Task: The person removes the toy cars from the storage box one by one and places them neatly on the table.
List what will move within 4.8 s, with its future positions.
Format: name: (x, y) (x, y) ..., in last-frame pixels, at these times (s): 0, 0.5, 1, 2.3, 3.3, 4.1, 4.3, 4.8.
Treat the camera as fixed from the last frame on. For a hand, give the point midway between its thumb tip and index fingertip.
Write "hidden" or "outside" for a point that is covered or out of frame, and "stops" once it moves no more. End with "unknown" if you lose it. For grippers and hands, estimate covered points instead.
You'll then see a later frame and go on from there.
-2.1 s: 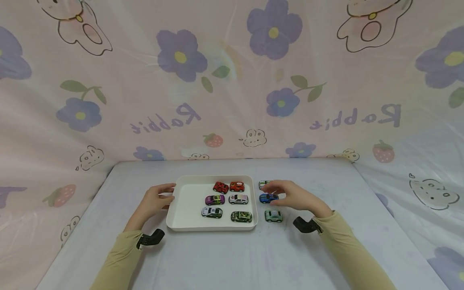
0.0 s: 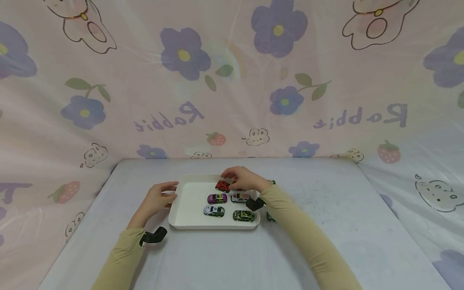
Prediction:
red toy car with black markings: (223, 186) (223, 185) (223, 185) (222, 187) (225, 186) (249, 182) (258, 181) (279, 182)
right hand: (226, 183) (223, 186) (223, 185) (222, 188) (224, 188) (251, 182) (259, 182) (281, 184)

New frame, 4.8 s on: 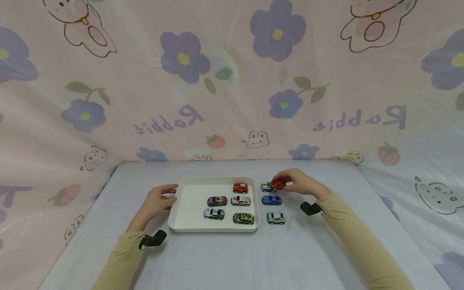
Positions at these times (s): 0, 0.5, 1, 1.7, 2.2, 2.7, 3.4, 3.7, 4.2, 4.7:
red toy car with black markings: (278, 184) (289, 190) stops
right hand: (280, 186) (292, 190) (295, 188) (294, 187) (292, 184) (277, 180) (245, 184) (235, 187) (225, 192) (220, 196)

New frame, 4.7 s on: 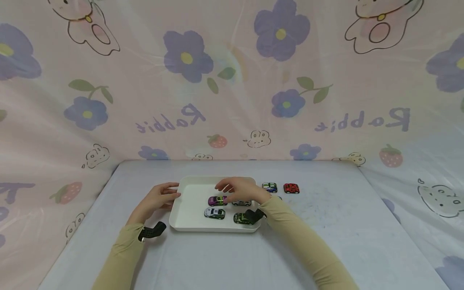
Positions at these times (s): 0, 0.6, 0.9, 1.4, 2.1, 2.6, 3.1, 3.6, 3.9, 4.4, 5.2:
purple and green toy car: (218, 201) (218, 201) (218, 200) (218, 200) (218, 201) (224, 195) (241, 189) (264, 190) (278, 193) (293, 199) (297, 202)
right hand: (221, 196) (218, 201) (217, 203) (218, 202) (219, 202) (225, 196) (241, 191) (265, 191) (279, 194) (295, 200) (301, 202)

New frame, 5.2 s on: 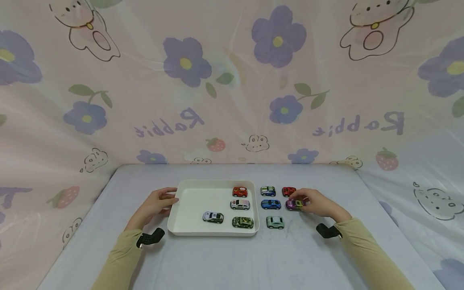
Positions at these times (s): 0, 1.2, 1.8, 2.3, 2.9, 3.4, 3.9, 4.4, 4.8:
right hand: (299, 205) (299, 205) (295, 201) (275, 199) (246, 198) (227, 204) (219, 209) (216, 214) (215, 215)

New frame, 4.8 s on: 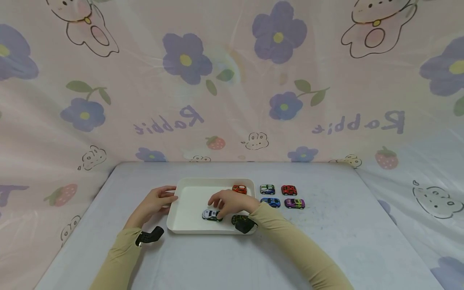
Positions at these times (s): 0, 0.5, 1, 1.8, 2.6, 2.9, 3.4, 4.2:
white, black and green toy car: (212, 215) (212, 215) (212, 215) (215, 214) (243, 205) (259, 201) (283, 210) (298, 218)
right hand: (214, 214) (213, 216) (213, 217) (217, 215) (245, 206) (262, 204) (286, 212) (302, 220)

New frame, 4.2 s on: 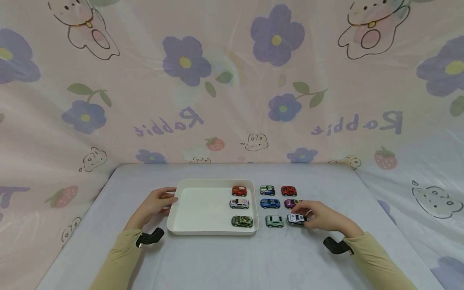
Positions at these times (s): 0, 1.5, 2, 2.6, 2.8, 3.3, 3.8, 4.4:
right hand: (301, 221) (302, 221) (295, 210) (267, 195) (258, 193) (242, 190) (238, 190) (238, 191)

